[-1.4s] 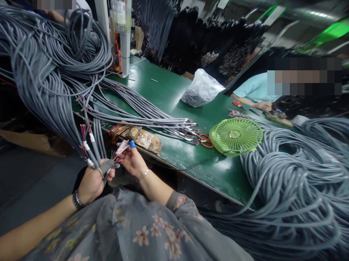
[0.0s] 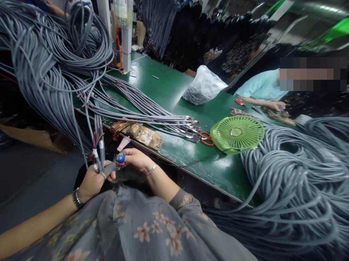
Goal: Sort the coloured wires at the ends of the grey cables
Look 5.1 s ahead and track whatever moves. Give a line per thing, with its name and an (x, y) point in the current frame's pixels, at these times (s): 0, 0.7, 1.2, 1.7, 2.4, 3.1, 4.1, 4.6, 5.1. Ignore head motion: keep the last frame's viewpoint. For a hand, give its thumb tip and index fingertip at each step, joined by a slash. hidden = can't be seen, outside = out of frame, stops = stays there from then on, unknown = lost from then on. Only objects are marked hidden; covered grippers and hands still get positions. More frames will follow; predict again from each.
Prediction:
bunch of grey cables with coloured wire ends: (101, 164) (104, 162) (99, 161) (101, 162) (100, 163) (97, 160) (101, 154) (103, 154) (99, 154)
left hand: (118, 166)/(114, 176) (121, 165)/(115, 169) (117, 166)/(113, 171) (116, 167)/(112, 170) (117, 168)/(112, 170) (116, 164)/(111, 167) (120, 159)/(114, 162) (122, 158)/(116, 163) (118, 159)/(114, 163)

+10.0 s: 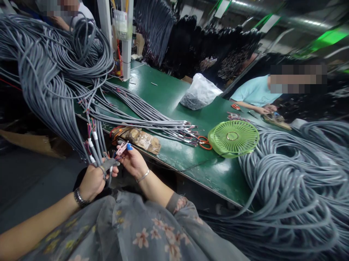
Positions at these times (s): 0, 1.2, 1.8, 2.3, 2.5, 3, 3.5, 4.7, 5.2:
bunch of grey cables with coloured wire ends: (98, 158) (98, 159) (98, 166) (100, 164) (100, 164) (97, 161) (99, 157) (97, 157) (98, 160)
left hand: (118, 161)/(113, 163) (117, 160)/(114, 163) (117, 170)/(112, 175) (116, 168)/(112, 170) (119, 168)/(112, 171) (115, 164)/(111, 168) (117, 161)/(114, 163) (117, 160)/(112, 161) (118, 162)/(112, 164)
right hand: (124, 141)/(121, 145) (122, 138)/(119, 144) (112, 160)/(116, 164) (116, 161)/(118, 163) (113, 165)/(117, 164) (113, 159)/(120, 163) (123, 141)/(122, 152) (122, 142)/(121, 148) (123, 144)/(120, 149)

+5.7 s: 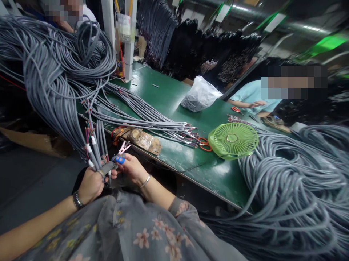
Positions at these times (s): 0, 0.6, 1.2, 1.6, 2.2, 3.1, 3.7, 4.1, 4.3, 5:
bunch of grey cables with coloured wire ends: (98, 161) (99, 162) (93, 162) (95, 159) (93, 161) (111, 179) (105, 185) (73, 186) (68, 186) (103, 174)
left hand: (118, 164)/(112, 166) (119, 167)/(112, 167) (117, 171)/(114, 164) (117, 168)/(115, 161) (116, 170)/(113, 163) (126, 184)/(130, 177) (119, 188)/(122, 188) (88, 182)/(95, 179) (84, 179)/(91, 174) (118, 180)/(117, 180)
right hand: (114, 157)/(117, 160) (114, 159)/(118, 161) (126, 142)/(122, 152) (125, 136)/(119, 146) (132, 138)/(123, 149) (124, 179)/(120, 173) (120, 191)/(114, 191) (136, 169)/(130, 167) (129, 171)/(125, 172) (109, 170)/(112, 167)

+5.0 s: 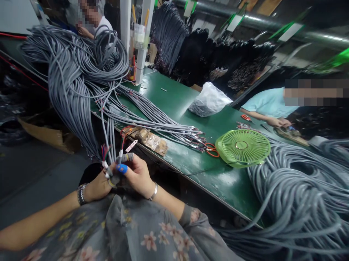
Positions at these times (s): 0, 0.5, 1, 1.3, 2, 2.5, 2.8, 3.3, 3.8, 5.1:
bunch of grey cables with coloured wire ends: (111, 168) (96, 158) (93, 163) (77, 162) (101, 163) (111, 164) (107, 161) (111, 163) (106, 160) (109, 162)
left hand: (125, 175)/(123, 176) (99, 142)/(95, 166) (100, 161)/(102, 162) (80, 153)/(68, 169) (116, 163)/(111, 169) (125, 172)/(119, 176) (122, 162)/(117, 170) (124, 171)/(117, 177) (122, 161)/(115, 170) (124, 167)/(117, 176)
right hand: (117, 165)/(119, 163) (111, 175)/(112, 172) (115, 174)/(110, 171) (118, 170)/(114, 169) (119, 181)/(109, 177) (117, 164)/(124, 164) (120, 160)/(126, 163) (118, 163)/(126, 165) (118, 163)/(125, 165) (118, 160)/(122, 161)

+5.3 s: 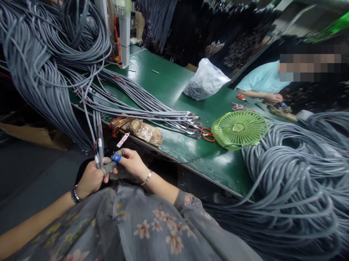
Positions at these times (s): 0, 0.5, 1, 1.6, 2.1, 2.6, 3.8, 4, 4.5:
bunch of grey cables with coloured wire ends: (101, 159) (98, 158) (97, 158) (101, 151) (101, 151) (104, 151) (101, 151) (102, 151) (101, 154)
left hand: (118, 162)/(112, 173) (118, 160)/(113, 170) (117, 160)/(112, 168) (119, 158)/(111, 163) (119, 158)/(110, 164) (120, 159)/(112, 164) (118, 156)/(112, 162) (119, 156)/(113, 163) (120, 161)/(113, 167)
right hand: (106, 157)/(115, 158) (118, 147)/(121, 154) (117, 154)/(118, 155) (124, 129)/(120, 142) (125, 132)/(124, 145) (125, 127)/(119, 138) (122, 131)/(120, 141) stops

